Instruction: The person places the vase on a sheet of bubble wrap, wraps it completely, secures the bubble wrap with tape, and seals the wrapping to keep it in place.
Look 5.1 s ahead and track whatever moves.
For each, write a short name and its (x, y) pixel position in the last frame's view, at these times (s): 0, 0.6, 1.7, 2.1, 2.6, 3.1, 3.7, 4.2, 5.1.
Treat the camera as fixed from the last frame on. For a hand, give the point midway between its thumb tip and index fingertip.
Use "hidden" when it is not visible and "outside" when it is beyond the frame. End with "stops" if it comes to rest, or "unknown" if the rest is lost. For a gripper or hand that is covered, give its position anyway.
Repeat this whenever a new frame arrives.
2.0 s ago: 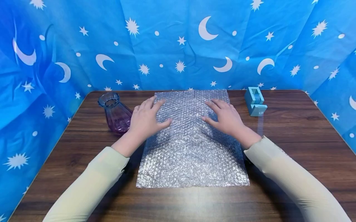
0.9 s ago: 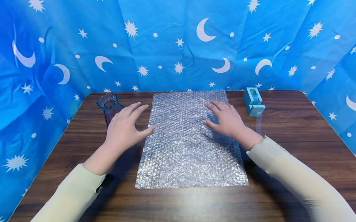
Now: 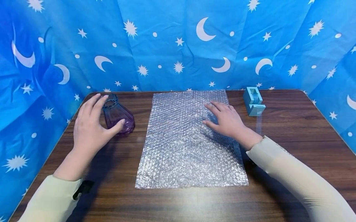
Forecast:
left hand: (111, 107) (98, 106) (103, 109) (108, 111) (111, 114) (113, 116) (113, 117) (113, 118) (114, 113)

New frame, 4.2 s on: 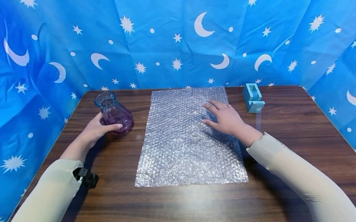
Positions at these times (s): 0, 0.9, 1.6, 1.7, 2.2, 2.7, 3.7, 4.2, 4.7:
purple and blue glass vase: (115, 114) (115, 110) (127, 110) (129, 111) (144, 112) (155, 113) (171, 114) (178, 113) (182, 115)
left hand: (111, 116) (112, 111) (120, 113) (122, 113) (134, 115) (141, 115) (156, 113) (162, 113) (167, 115)
right hand: (196, 113) (197, 112) (197, 108) (197, 106) (189, 107) (183, 112) (178, 114) (176, 115) (174, 116)

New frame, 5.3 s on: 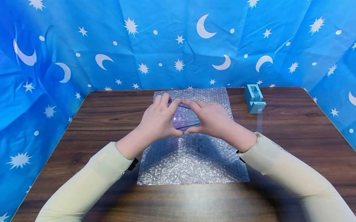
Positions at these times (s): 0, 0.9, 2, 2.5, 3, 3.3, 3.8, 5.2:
purple and blue glass vase: (187, 117) (191, 119) (195, 140) (200, 145) (202, 150) (202, 152) (202, 152) (199, 148)
left hand: (174, 117) (179, 119) (184, 139) (188, 145) (190, 149) (191, 151) (191, 152) (188, 169)
right hand: (177, 117) (183, 119) (187, 138) (191, 143) (193, 148) (194, 149) (193, 151) (193, 148)

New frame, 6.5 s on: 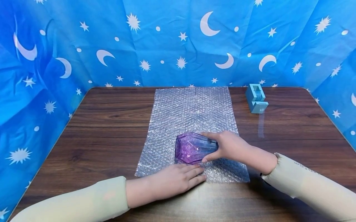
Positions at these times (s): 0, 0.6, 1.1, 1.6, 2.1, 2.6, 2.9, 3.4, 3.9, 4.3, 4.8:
purple and blue glass vase: (198, 147) (198, 146) (199, 145) (199, 144) (198, 144) (198, 144) (198, 144) (197, 142) (196, 141) stops
left hand: (191, 178) (188, 176) (183, 155) (181, 148) (177, 145) (177, 143) (178, 144) (182, 145) (188, 148) (185, 140) (184, 138)
right hand: (193, 146) (194, 144) (194, 143) (194, 140) (194, 146) (188, 155) (188, 145) (188, 138) (188, 136) (187, 136) (185, 134)

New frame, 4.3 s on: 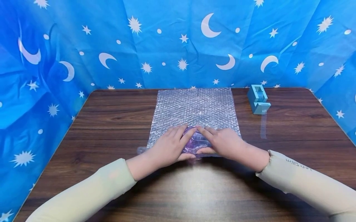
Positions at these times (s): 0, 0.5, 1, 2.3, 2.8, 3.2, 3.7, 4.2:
purple and blue glass vase: (199, 142) (197, 142) (196, 140) (193, 136) (192, 133) (192, 131) stops
left hand: (187, 141) (186, 140) (185, 135) (184, 126) (183, 122) (182, 123) (182, 132) (181, 131)
right hand: (190, 138) (188, 136) (188, 133) (184, 139) (183, 134) (182, 133) (182, 130) (182, 128)

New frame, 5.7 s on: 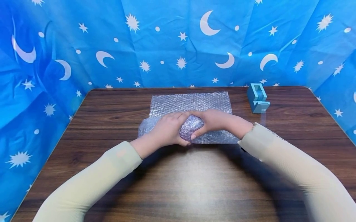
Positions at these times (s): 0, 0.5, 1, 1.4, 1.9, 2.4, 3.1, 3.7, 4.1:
right hand: (182, 124) (182, 127) (183, 125) (184, 124) (185, 129) (183, 131) (183, 130) stops

